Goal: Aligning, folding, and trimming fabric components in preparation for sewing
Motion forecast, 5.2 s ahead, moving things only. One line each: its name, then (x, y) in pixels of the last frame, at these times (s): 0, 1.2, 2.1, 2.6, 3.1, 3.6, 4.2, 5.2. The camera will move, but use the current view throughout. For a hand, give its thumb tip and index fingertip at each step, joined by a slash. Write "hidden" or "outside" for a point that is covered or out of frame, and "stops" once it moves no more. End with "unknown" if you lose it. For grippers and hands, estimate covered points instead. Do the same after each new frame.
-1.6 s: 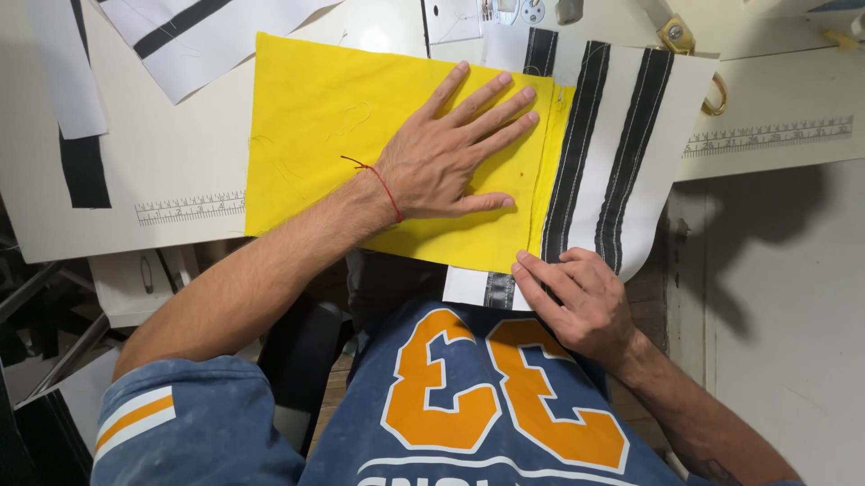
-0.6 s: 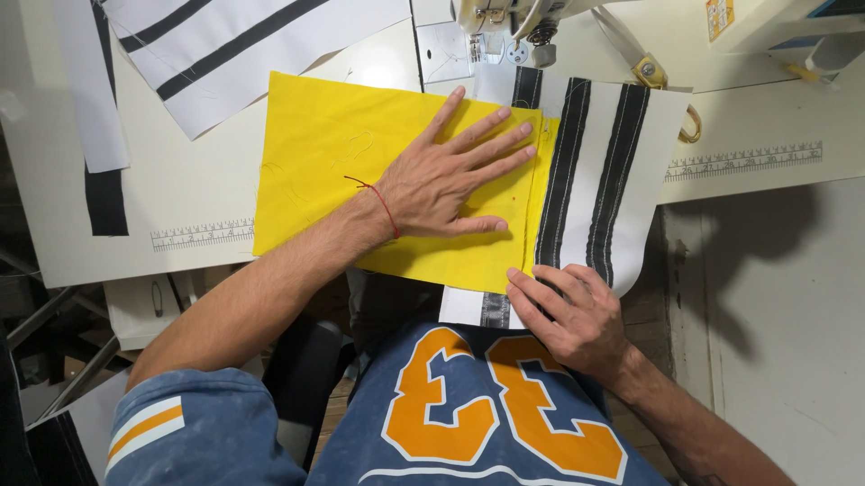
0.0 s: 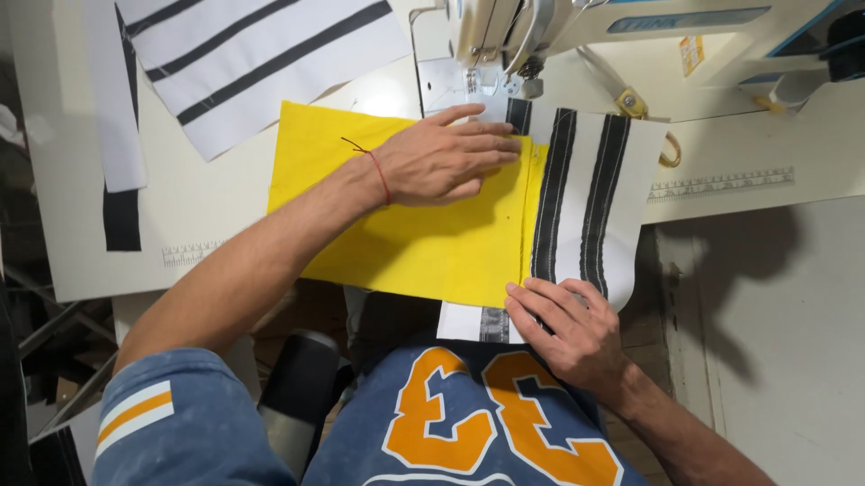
white striped fabric panel with yellow zipper and yellow lining: (480, 216) (529, 229) (578, 284) (704, 451) (186, 161) (351, 212) (438, 215) (449, 211)
left hand: (486, 179)/(517, 158) (459, 176)/(512, 174) (477, 261)/(482, 249) (527, 387)/(557, 353) (239, 267)/(253, 266) (411, 274)/(401, 259) (501, 280)/(478, 288) (500, 275)/(472, 290)
right hand: (516, 313)/(506, 302) (592, 296)/(585, 271) (673, 342)/(646, 335) unknown

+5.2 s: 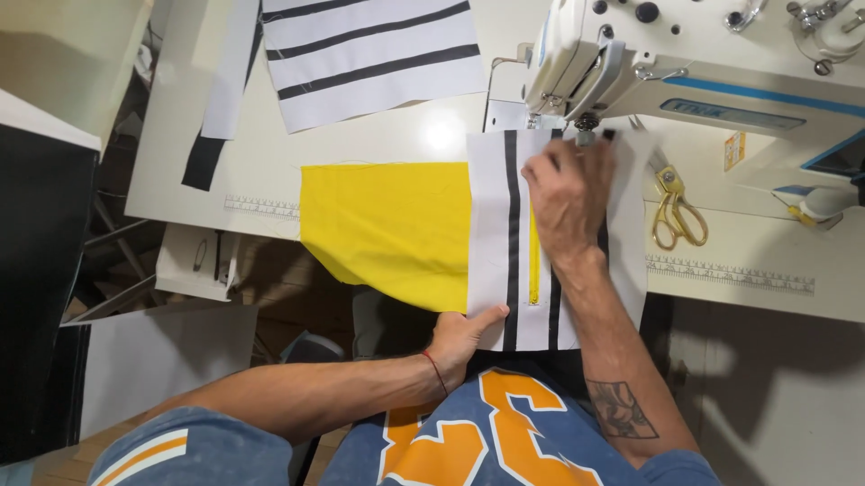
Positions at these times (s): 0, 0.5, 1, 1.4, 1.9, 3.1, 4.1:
white striped fabric panel with yellow zipper and yellow lining: (480, 236) (479, 227) (483, 226) (479, 214) (479, 212) (473, 197) (471, 194)
left hand: (511, 306)/(480, 317) (510, 335)/(507, 347) (494, 229)/(506, 185) (506, 211)/(514, 170) (501, 207)/(520, 164) (502, 177)/(521, 137) (503, 172)/(524, 132)
right hand: (523, 169)/(534, 167) (515, 189)/(522, 167) (521, 193)/(525, 168) (515, 191)/(525, 163) (512, 189)/(523, 162) (514, 166)/(535, 160) (517, 157)/(540, 147)

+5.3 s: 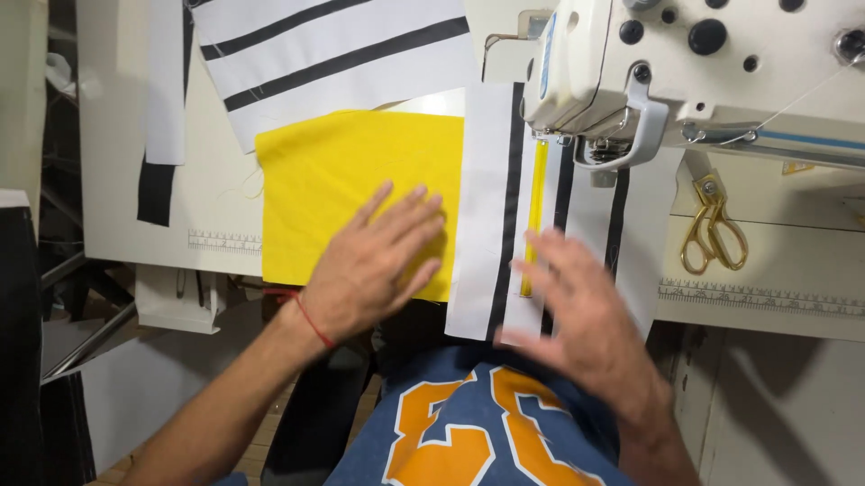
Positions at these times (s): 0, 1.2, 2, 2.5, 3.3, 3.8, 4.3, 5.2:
white striped fabric panel with yellow zipper and yellow lining: (466, 209) (465, 225) (466, 220) (466, 219) (464, 222) (462, 235) stops
left hand: (443, 265)/(447, 220) (470, 318)/(479, 306) (453, 327)/(479, 309) (450, 328)/(480, 308) (456, 335)/(478, 318) (473, 338)/(488, 313) (465, 333)/(468, 323) (486, 292)/(469, 290)
right hand: (497, 340)/(514, 262) (517, 338)/(506, 332) (511, 329)/(505, 321) (514, 326)/(505, 317) (524, 327)/(519, 314) (541, 325)/(523, 306) (521, 332)/(514, 321) (578, 279)/(593, 285)

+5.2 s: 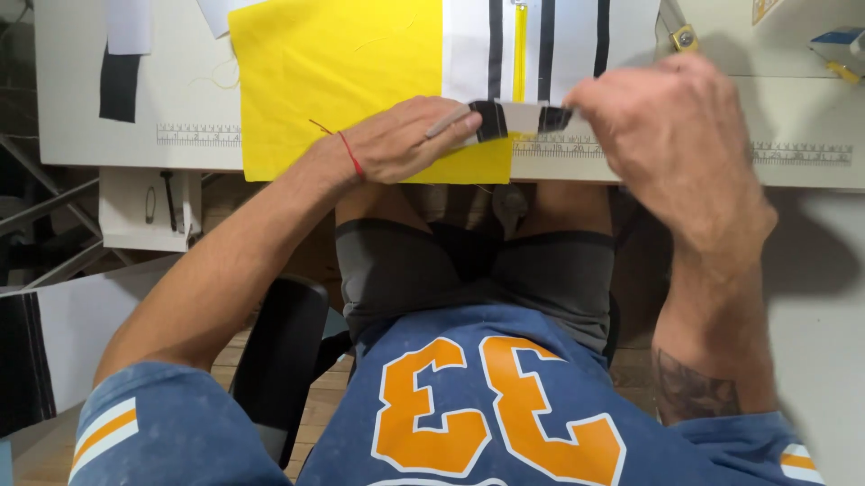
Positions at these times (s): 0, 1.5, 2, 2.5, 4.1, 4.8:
white striped fabric panel with yellow zipper and yellow lining: (449, 78) (449, 96) (452, 86) (447, 83) stops
left hand: (475, 124)/(457, 152) (436, 189)/(506, 157) (468, 245)/(504, 157) (520, 94)/(517, 29) (511, 101)/(509, 31) (512, 102)/(512, 31)
right hand: (567, 100)/(582, 114) (537, 212)/(535, 195) (504, 153)/(510, 132) (510, 147)/(511, 124) (793, 78)/(813, 56) (785, 78)/(862, 58)

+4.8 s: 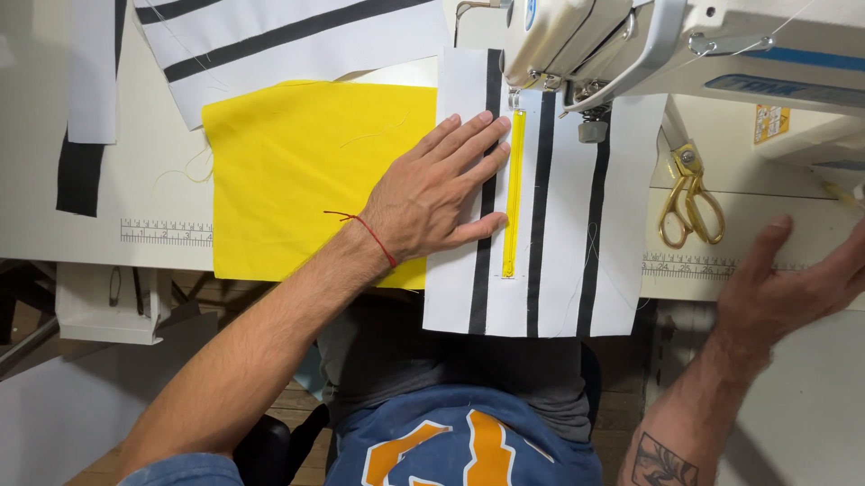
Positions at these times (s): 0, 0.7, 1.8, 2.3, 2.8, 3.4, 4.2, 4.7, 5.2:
white striped fabric panel with yellow zipper and yellow lining: (439, 192) (435, 185) (439, 163) (441, 150) (445, 142) (443, 133) (447, 126) (450, 117) (449, 114)
left hand: (509, 219)/(512, 145) (513, 212)/(513, 139) (509, 191)/(513, 114) (514, 155)/(513, 98) (518, 154)/(511, 85) (515, 135)/(500, 85) (501, 156)/(511, 69) (369, 52)/(372, 1) unknown
right hand: (789, 217)/outside (508, 241)/(508, 203) (508, 224)/(516, 184) (508, 214)/(516, 172) (510, 202)/(517, 158) (510, 190)/(519, 142) (517, 222)/(515, 180) (520, 226)/(517, 182) (520, 228)/(519, 185)

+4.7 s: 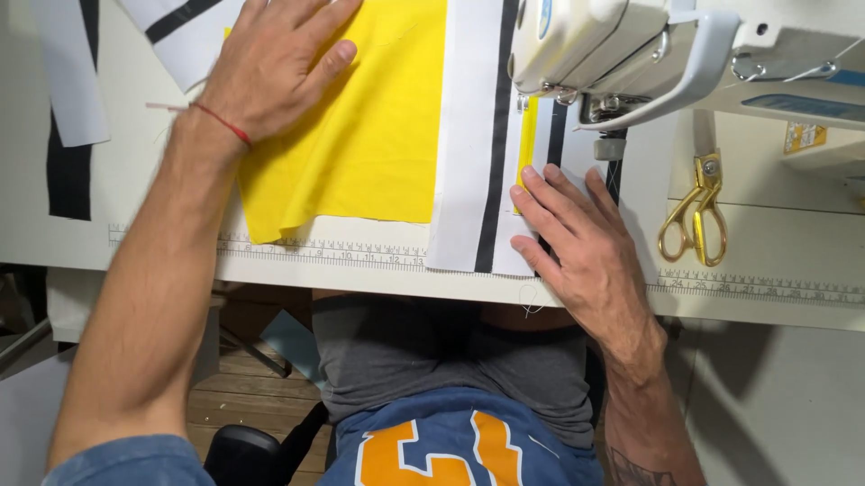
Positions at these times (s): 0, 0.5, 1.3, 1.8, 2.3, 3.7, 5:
white striped fabric panel with yellow zipper and yellow lining: (443, 119) (443, 114) (441, 114) (441, 114) (441, 107) (443, 86) (443, 71)
right hand: (518, 235)/(514, 189) (518, 237)/(517, 193) (515, 238)/(518, 201) (516, 231)/(520, 193) (521, 217)/(523, 177) (526, 195)/(526, 151) (521, 211)/(519, 175)

